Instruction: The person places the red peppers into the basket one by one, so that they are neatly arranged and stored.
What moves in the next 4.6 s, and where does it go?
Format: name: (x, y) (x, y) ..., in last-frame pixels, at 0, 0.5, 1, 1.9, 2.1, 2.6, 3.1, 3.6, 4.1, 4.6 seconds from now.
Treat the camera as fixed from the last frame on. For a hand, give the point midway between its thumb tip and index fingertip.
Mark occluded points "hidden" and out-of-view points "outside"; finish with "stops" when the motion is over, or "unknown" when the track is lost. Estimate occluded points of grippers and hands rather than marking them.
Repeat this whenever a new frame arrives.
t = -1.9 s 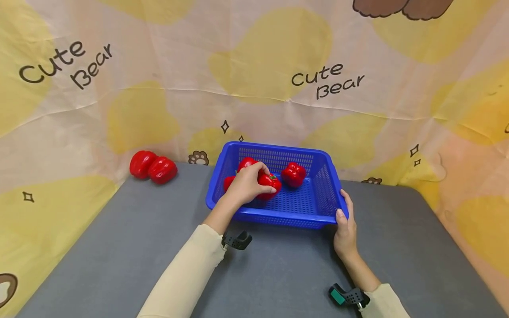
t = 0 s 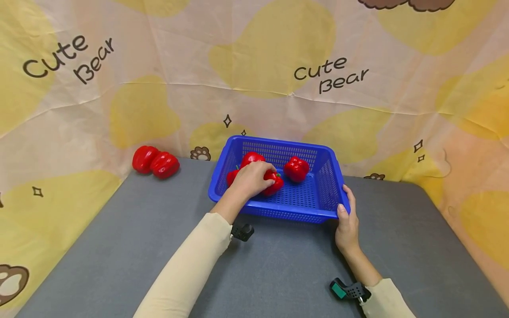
red bell pepper: (165, 165) (165, 165) (165, 165) (165, 165) (165, 165) (166, 164) (168, 164) (177, 167) (186, 169) (187, 169)
left hand: (272, 177) (269, 173) (245, 161) (169, 142) (165, 146) (167, 163) (167, 163) (176, 165) (183, 169) (189, 168)

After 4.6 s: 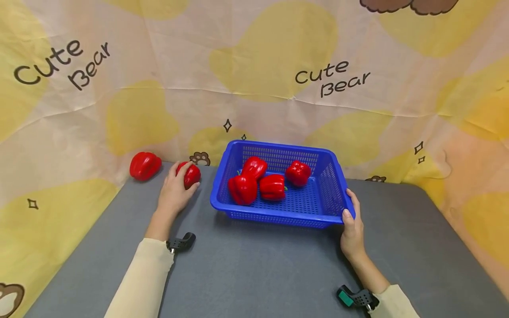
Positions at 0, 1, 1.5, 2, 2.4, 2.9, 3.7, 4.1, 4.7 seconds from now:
red bell pepper: (188, 175) (189, 179) (191, 175) (196, 169) (202, 167) (214, 170) (213, 172) (213, 175) (213, 177)
left hand: (190, 174) (188, 175) (188, 170) (193, 162) (199, 159) (211, 162) (210, 166) (212, 173) (216, 175)

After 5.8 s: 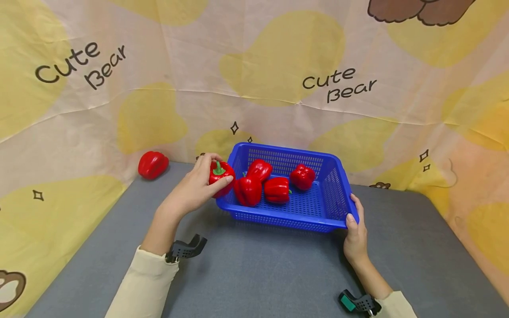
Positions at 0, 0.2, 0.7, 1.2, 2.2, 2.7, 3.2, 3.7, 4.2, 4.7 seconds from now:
red bell pepper: (277, 190) (277, 190) (277, 190) (277, 190) (277, 190) (292, 185) stops
red bell pepper: (220, 178) (220, 179) (222, 175) (242, 179) (273, 184) (279, 182) (278, 180) (276, 185) (276, 185) (273, 187)
left hand: (221, 170) (222, 171) (224, 173) (246, 177) (275, 183) (281, 179) (281, 178) (278, 183) (277, 182) (263, 163)

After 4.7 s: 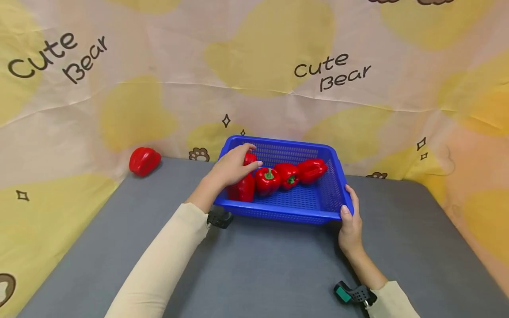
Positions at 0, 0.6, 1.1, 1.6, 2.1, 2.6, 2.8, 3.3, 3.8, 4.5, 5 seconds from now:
red bell pepper: (145, 161) (145, 161) (145, 161) (147, 158) (152, 162) (158, 167) (160, 168) (163, 171) (174, 177) (183, 186) (187, 191)
left hand: (255, 156) (189, 137) (157, 148) (150, 154) (152, 157) (158, 162) (159, 164) (164, 166) (175, 172) (185, 181) (190, 186)

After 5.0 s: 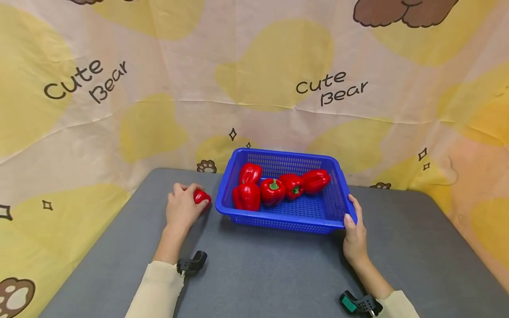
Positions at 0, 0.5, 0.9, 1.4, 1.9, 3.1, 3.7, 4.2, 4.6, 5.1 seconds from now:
red bell pepper: (197, 200) (202, 205) (202, 205) (202, 204) (202, 206) (203, 185) (215, 184) (218, 189) (216, 188) (220, 184)
left hand: (199, 195) (204, 200) (204, 198) (206, 197) (205, 197) (203, 177) (215, 175) (218, 177) (214, 177) (220, 177)

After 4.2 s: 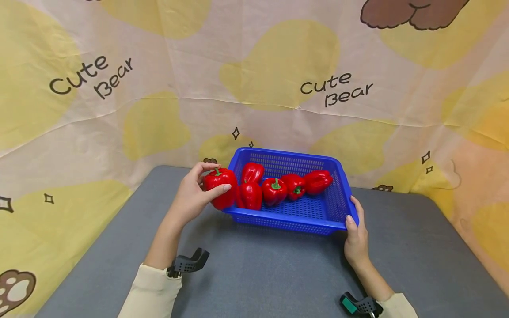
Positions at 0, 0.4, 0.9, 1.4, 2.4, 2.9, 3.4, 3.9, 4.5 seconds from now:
red bell pepper: (220, 187) (218, 187) (223, 182) (234, 181) (272, 187) (272, 191) (278, 187) (284, 187) (286, 195)
left hand: (220, 176) (217, 176) (223, 176) (236, 176) (271, 183) (272, 187) (280, 182) (285, 180) (286, 189)

